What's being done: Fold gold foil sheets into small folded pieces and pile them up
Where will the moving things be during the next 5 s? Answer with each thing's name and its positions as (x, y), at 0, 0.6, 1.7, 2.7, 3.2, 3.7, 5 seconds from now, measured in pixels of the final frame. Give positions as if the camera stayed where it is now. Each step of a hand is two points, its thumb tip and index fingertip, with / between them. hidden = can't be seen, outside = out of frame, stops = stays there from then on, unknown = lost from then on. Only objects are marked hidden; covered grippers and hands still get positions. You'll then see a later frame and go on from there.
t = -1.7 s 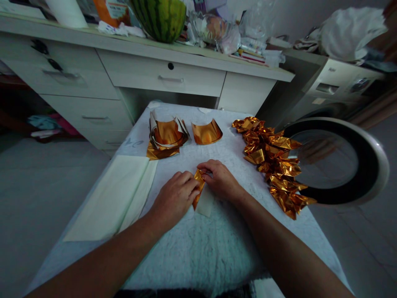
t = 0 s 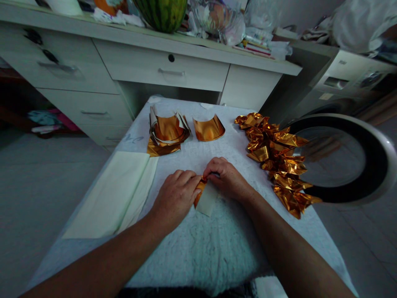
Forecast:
gold foil sheet with white backing: (203, 193) (203, 194) (203, 194) (196, 168) (195, 162) (203, 173) (198, 179)
left hand: (199, 188)/(203, 179) (200, 189)/(204, 180) (199, 188)/(204, 180) (194, 170)/(191, 164) (193, 169)/(186, 158) (186, 183)/(200, 173) (192, 191)/(197, 185)
right hand: (210, 175)/(204, 179) (210, 175)/(204, 181) (211, 177)/(205, 183) (218, 159)/(221, 144) (208, 170)/(215, 149) (214, 173)/(216, 150) (200, 190)/(201, 191)

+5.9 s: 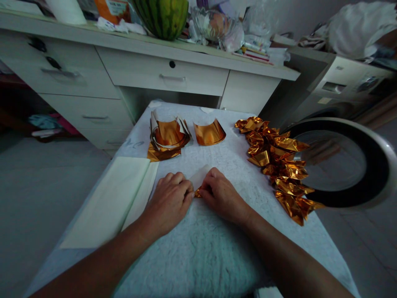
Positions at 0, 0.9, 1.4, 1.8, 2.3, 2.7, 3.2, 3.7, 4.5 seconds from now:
gold foil sheet with white backing: (198, 187) (197, 189) (197, 191) (198, 191) (201, 191) (200, 191) (201, 191) (208, 186) (203, 181)
left hand: (193, 192)/(191, 197) (192, 191)/(190, 196) (190, 192)/(191, 193) (191, 192)/(199, 193) (192, 192)/(201, 190) (192, 192)/(201, 191) (191, 192)/(201, 191) (198, 194)/(202, 194) (195, 192)/(197, 170)
right hand: (203, 191)/(204, 196) (203, 190)/(205, 195) (203, 190)/(202, 192) (205, 191)/(200, 190) (196, 193)/(197, 181) (202, 191)/(191, 165) (207, 192)/(191, 167) (219, 172)/(214, 166) (213, 181)/(215, 172)

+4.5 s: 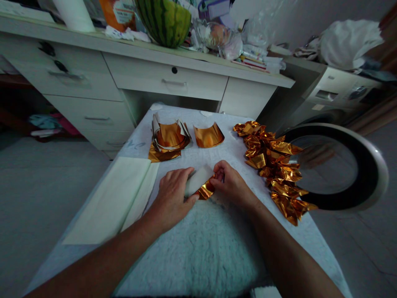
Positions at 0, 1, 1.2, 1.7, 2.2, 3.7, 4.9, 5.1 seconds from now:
gold foil sheet with white backing: (202, 182) (197, 180) (198, 177) (201, 168) (198, 175) (190, 189) stops
left hand: (193, 193)/(196, 171) (186, 172)/(185, 161) (184, 170)/(179, 158) (198, 182)/(193, 162) (187, 175)/(191, 161) (182, 197)/(185, 201) (184, 200)/(186, 201) (184, 202)/(186, 201)
right hand: (212, 182)/(213, 174) (209, 195)/(206, 190) (208, 189)/(206, 185) (199, 183)/(199, 178) (209, 192)/(207, 159) (193, 201)/(193, 202) (193, 198)/(193, 200) (194, 198)/(193, 199)

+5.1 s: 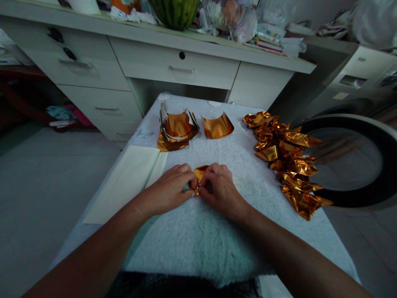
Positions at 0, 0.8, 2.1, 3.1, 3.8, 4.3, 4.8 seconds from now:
gold foil sheet with white backing: (198, 180) (199, 180) (200, 180) (201, 181) (202, 181) (206, 171) (203, 176)
left hand: (193, 191)/(194, 190) (194, 191)/(195, 191) (190, 191)/(196, 189) (192, 184)/(195, 182) (196, 178)/(197, 179) (190, 158)/(195, 155) (193, 162)/(193, 160)
right hand: (202, 187)/(201, 189) (204, 188)/(202, 184) (211, 188)/(205, 173) (211, 173)/(207, 170) (209, 175)/(208, 179) (215, 164)/(217, 167) (211, 173)/(214, 162)

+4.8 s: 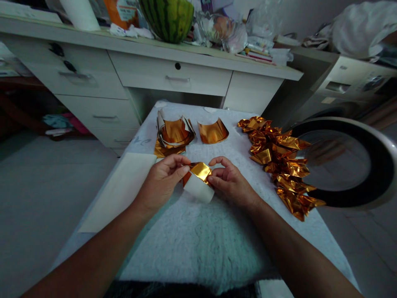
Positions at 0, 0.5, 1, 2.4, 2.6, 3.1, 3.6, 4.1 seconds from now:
left hand: (189, 167)/(189, 165) (190, 169)/(192, 169) (193, 172)/(198, 174) (197, 200)/(198, 192) (197, 193)/(199, 195) (201, 194)/(200, 195) (199, 188)/(199, 192) (200, 188)/(198, 191)
right hand: (207, 177)/(210, 167) (209, 177)/(211, 176) (210, 184)/(206, 184) (205, 191)/(206, 196) (206, 203)/(206, 194) (206, 194)/(207, 196) (215, 184)/(205, 183) (210, 186)/(206, 188)

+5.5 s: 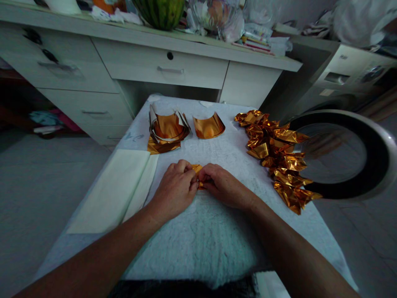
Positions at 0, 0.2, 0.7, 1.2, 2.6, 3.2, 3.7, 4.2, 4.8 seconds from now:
left hand: (196, 181)/(195, 185) (196, 181)/(196, 184) (194, 182)/(197, 183) (190, 186)/(196, 183) (189, 187)/(197, 184) (183, 190)/(198, 180) (181, 187)/(197, 170) (182, 180)/(189, 181) (183, 183)/(189, 186)
right hand: (206, 183)/(202, 184) (205, 183)/(202, 185) (209, 183)/(202, 185) (198, 187)/(198, 184) (209, 192)/(199, 183) (200, 186)/(196, 187) (200, 186)/(198, 187) (210, 182)/(204, 189) (211, 171)/(210, 174)

